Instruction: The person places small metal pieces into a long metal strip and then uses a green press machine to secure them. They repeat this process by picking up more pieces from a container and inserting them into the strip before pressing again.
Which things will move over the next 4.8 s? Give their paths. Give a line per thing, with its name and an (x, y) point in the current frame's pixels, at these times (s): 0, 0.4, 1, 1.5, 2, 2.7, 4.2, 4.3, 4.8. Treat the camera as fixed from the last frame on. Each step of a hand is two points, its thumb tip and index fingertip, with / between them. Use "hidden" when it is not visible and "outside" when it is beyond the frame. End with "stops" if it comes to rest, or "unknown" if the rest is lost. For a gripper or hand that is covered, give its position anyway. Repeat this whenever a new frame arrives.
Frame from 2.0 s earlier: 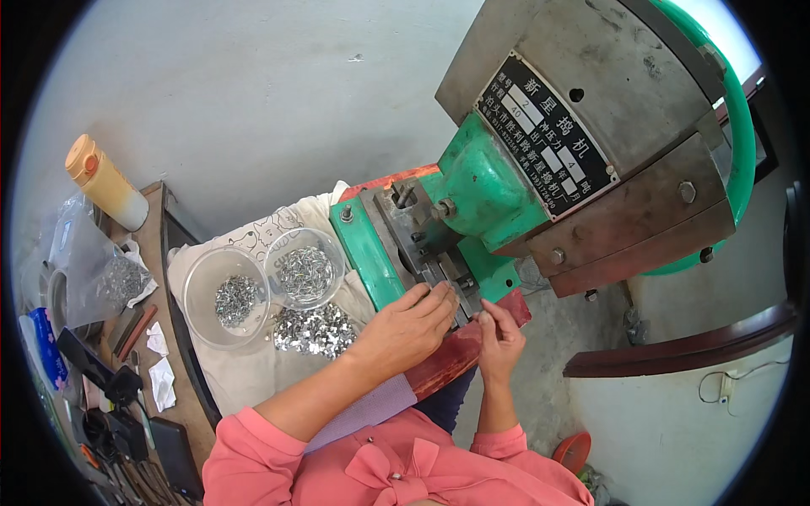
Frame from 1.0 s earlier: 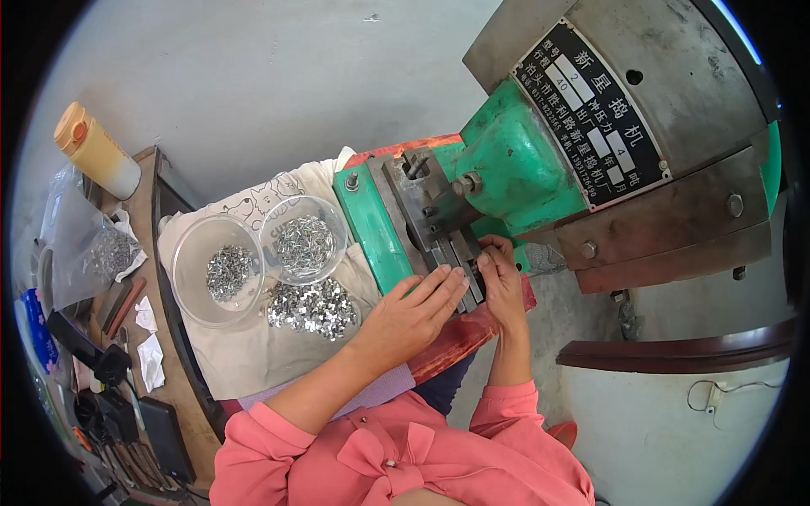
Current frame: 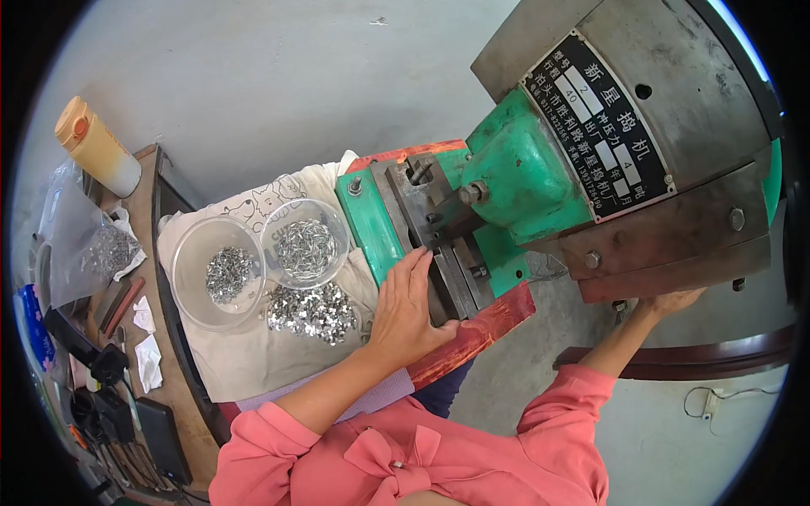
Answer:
slotted dark metal strip: (452, 282) (449, 271) (440, 247) (435, 250) (438, 247) (440, 248) (448, 289) stops
flat metal cover strip: (454, 281) (451, 270) (442, 245) (437, 249) (440, 246) (442, 247) (450, 288) stops
green press handwheel: (772, 177) (770, 183) (773, 191) (775, 197) (773, 193) (770, 187) stops
left hand: (448, 323)/(425, 252) (446, 304)/(426, 238) (442, 272)/(421, 206) (442, 274)/(421, 206) (444, 271)/(420, 206) (444, 271)/(419, 206) (438, 328)/(418, 256) (440, 332)/(420, 257) (437, 330)/(425, 248)
right hand: (695, 274)/(701, 258) (760, 206)/(752, 195) (770, 165)/(757, 169) (713, 252)/(711, 247) (742, 225)/(738, 220) (716, 251)/(720, 244) (500, 272)/(494, 273) (479, 270)/(475, 284) (481, 291)/(492, 285)

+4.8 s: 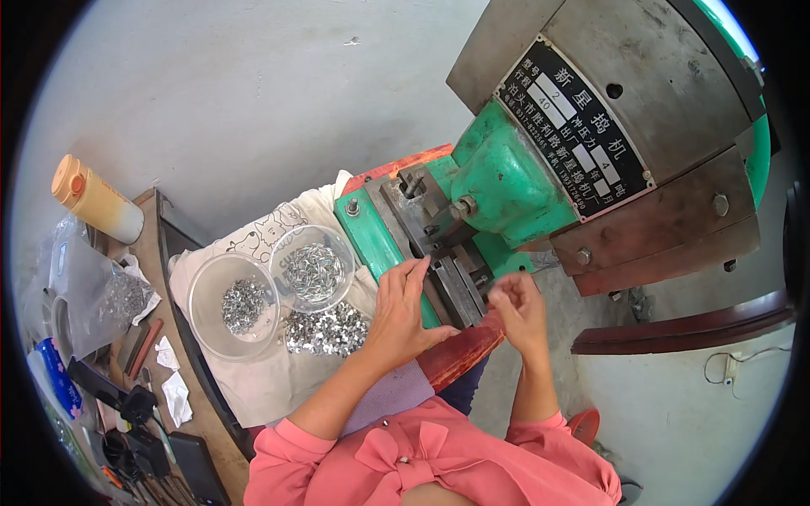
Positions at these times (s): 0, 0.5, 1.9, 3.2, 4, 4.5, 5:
slotted dark metal strip: (456, 292) (458, 296) (342, 391) (327, 408) (219, 287) (261, 381) (282, 405)
flat metal cover strip: (458, 291) (459, 294) (343, 385) (333, 401) (373, 391) (401, 383) (401, 383)
left hand: (449, 333)/(428, 257) (434, 320)/(437, 258) (328, 402)/(326, 387) (313, 399)/(338, 399) (218, 316)/(213, 292) (240, 397)/(262, 385) (264, 416)/(280, 407)
right hand: (487, 291)/(497, 284) (462, 333)/(485, 328) (366, 390)/(359, 372) (352, 403)/(334, 394) (346, 381)/(339, 374) (322, 395)/(321, 391) (325, 395)/(320, 390)

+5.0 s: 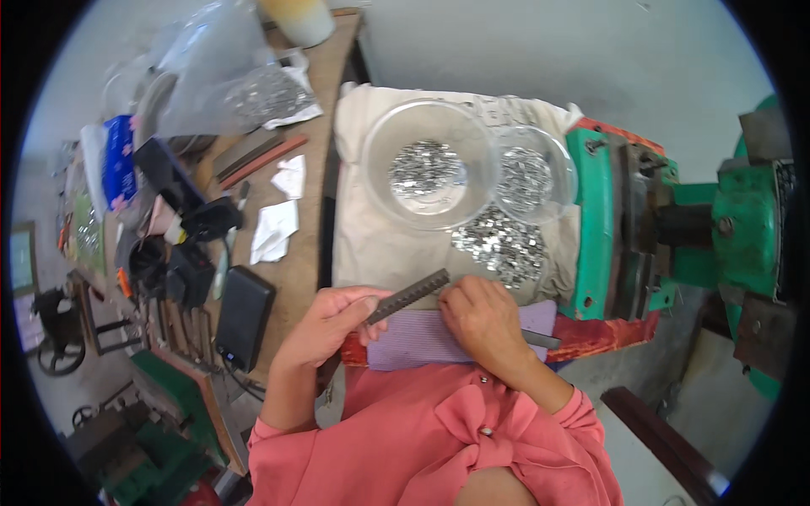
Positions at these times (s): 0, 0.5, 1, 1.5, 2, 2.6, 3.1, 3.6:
slotted dark metal strip: (406, 297) (396, 321) (464, 331) (463, 315) stops
left hand: (374, 298)/(392, 295) (373, 319)/(393, 318) (442, 324)/(457, 331) (437, 325)/(432, 304) (441, 271)/(439, 263) (453, 274)/(445, 268) (444, 286)/(437, 282) (434, 308)/(433, 301)
right hand: (447, 307)/(447, 301) (455, 308)/(458, 301) (561, 200)/(566, 190) (471, 294)/(467, 268) (478, 278)/(479, 266) (470, 267)/(471, 258) (466, 266)/(467, 259) (463, 281)/(466, 275)

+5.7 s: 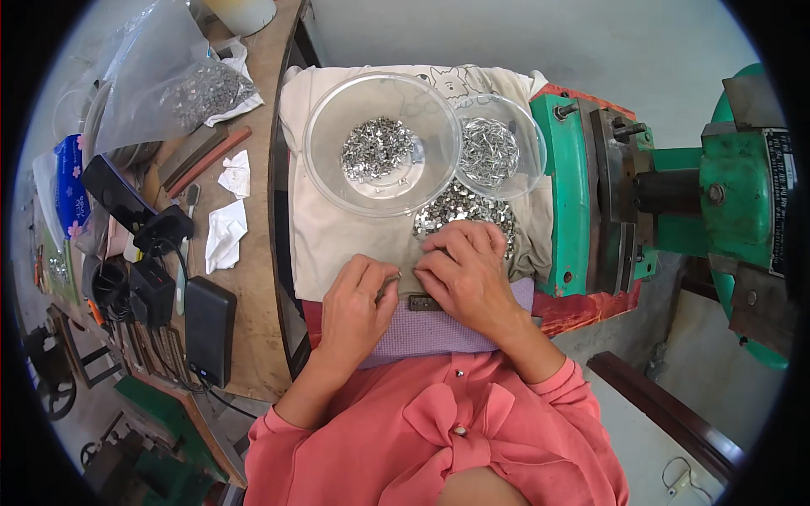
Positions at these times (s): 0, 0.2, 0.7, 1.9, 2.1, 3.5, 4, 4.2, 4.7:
left hand: (391, 282)/(392, 274) (394, 282)/(397, 275) (386, 285)/(388, 275) (403, 274)/(399, 272) (409, 299)/(406, 294) (431, 313)/(433, 299) (417, 314)/(415, 299) (422, 313)/(420, 302) (421, 303)/(421, 299)
right hand: (425, 277)/(425, 269) (442, 304)/(443, 297) (426, 245)/(428, 236) (444, 258)/(442, 251) (438, 256)/(439, 248) (442, 264)/(453, 257) (459, 300)/(464, 294) (459, 308)/(462, 300) (447, 256)/(448, 248)

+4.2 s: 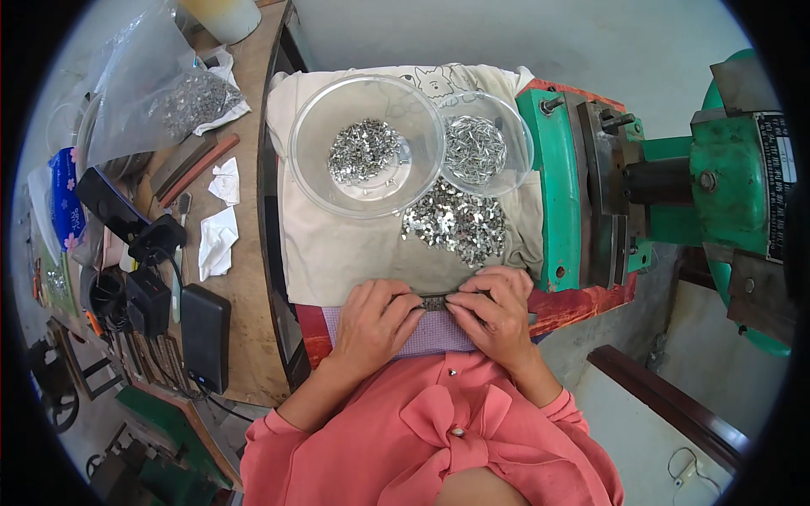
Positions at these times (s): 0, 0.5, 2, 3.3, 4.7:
left hand: (416, 313)/(413, 301) (414, 303)/(414, 298) (419, 309)/(413, 303) (417, 314)/(414, 306) (404, 300)/(407, 293)
right hand: (453, 307)/(455, 299) (439, 255)/(439, 247) (444, 258)/(444, 249) (453, 308)/(456, 301) (441, 310)/(442, 304)

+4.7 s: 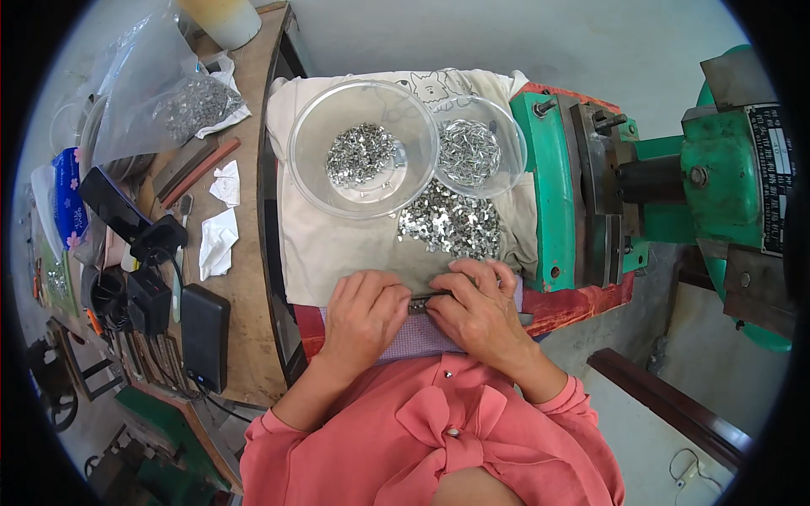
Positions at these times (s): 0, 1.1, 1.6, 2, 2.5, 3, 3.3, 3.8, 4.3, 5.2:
slotted dark metal strip: (420, 305) (420, 305) (420, 305) (420, 305) (420, 305) (420, 305) (420, 305) (420, 305) (440, 302) (447, 302)
left hand: (400, 301)/(403, 294) (389, 279)/(391, 271) (382, 277)/(387, 265) (400, 300)/(398, 292) (424, 316)/(423, 307) (424, 312)/(420, 305) (422, 314)/(419, 305) (415, 317)/(414, 303) (413, 313)/(411, 305) (419, 315)/(415, 299)
right hand: (437, 311)/(438, 305) (437, 293)/(439, 286) (430, 262)/(431, 252) (430, 261)/(436, 255) (457, 310)/(459, 303) (436, 259)/(437, 250) (435, 269)/(435, 262) (446, 286)/(451, 278) (447, 308)/(450, 300) (458, 308)/(463, 303)

